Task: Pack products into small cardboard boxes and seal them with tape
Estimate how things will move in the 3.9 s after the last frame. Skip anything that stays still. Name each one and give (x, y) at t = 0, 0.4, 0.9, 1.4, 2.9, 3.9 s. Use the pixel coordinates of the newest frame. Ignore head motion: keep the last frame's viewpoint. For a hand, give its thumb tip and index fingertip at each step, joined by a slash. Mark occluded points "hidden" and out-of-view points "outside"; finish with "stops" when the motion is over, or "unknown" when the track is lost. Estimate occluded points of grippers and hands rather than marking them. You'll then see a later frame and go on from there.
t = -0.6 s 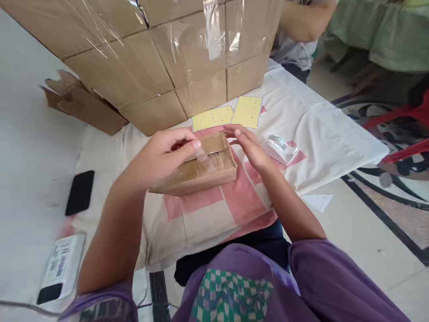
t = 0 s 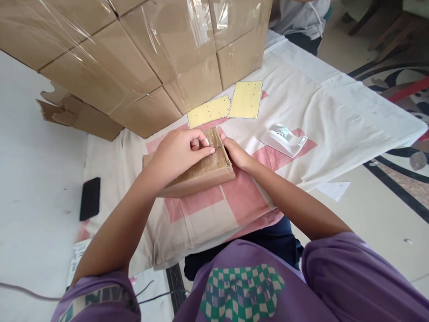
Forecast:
left hand: (213, 151)/(206, 153) (214, 149)/(207, 139) (199, 129)/(189, 146) (218, 159)/(206, 151) (213, 145)/(209, 147) (218, 156)/(214, 141)

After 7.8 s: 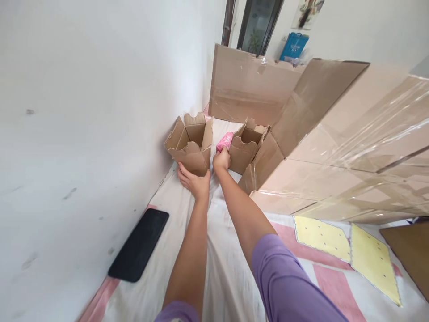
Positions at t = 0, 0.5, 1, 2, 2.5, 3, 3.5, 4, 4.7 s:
cardboard box with printed flaps: (190, 146) (182, 145) (184, 144) (199, 216) outside outside outside outside outside
pink wet wipes pack: (225, 142) (216, 173) (273, 304) hidden hidden outside outside hidden hidden
left hand: (207, 171)/(179, 163) (199, 172)/(168, 163) (199, 174)/(170, 163) (201, 275)/(150, 237) outside outside outside unknown
right hand: (220, 153)/(217, 151) (224, 191)/(222, 194) (310, 293)/(298, 291) unknown

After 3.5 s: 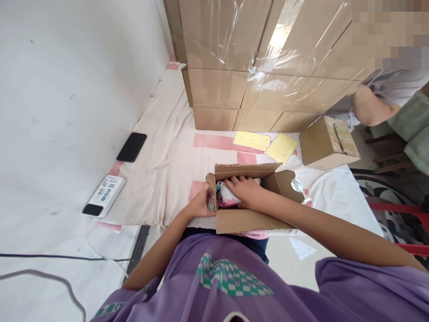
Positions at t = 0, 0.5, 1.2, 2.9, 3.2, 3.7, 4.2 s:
cardboard box with printed flaps: (251, 200) (248, 194) (243, 189) (240, 192) stops
pink wet wipes pack: (231, 193) (255, 189) (255, 189) hidden hidden hidden hidden
right hand: (240, 204)/(225, 181) (315, 198)/(298, 181) (276, 198)/(286, 180) (206, 255)/(201, 250) (211, 247)/(208, 245) (224, 236)/(212, 236) (225, 229)/(210, 231)

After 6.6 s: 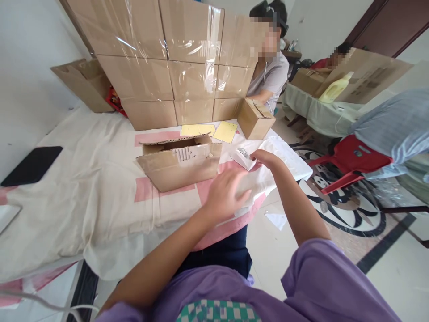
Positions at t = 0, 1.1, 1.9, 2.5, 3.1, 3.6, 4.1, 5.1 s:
left hand: (240, 188)/(232, 164) (255, 167)/(244, 147) stops

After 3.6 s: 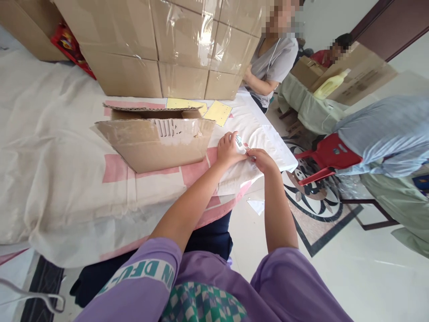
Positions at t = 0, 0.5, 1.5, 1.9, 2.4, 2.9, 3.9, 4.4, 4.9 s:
left hand: (245, 155)/(238, 132) (244, 156)/(238, 133) (244, 155)/(238, 134) (243, 156)/(238, 134) (245, 155)/(238, 134) (243, 157)/(239, 134) (243, 157)/(238, 133) (246, 152)/(246, 151) (245, 152)/(246, 152)

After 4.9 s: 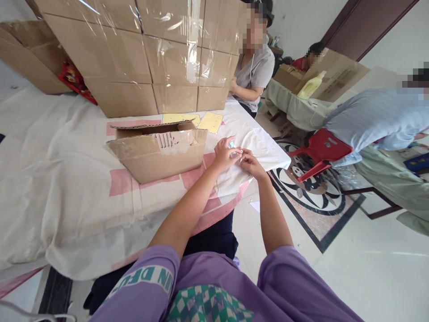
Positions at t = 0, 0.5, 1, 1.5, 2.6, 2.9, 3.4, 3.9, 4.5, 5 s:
cardboard box with printed flaps: (159, 152) (159, 152) (159, 152) (168, 149) stops
strip of clear tape: (241, 154) (243, 154) (197, 151) (165, 134) (138, 130) (141, 140) (150, 139) (148, 139) (147, 141) (145, 138)
left hand: (239, 154)/(240, 154) (241, 154)/(242, 157) (198, 159)/(201, 162) (163, 131)/(165, 136) (140, 128)/(134, 127) (144, 139)/(137, 139) (153, 141)/(147, 139) (154, 144)/(147, 140) (151, 143)/(146, 139) (144, 137)/(144, 136)
right hand: (239, 165)/(240, 163) (241, 163)/(241, 160) (200, 133)/(202, 119) (194, 130)/(189, 131) (207, 132)/(190, 129) stops

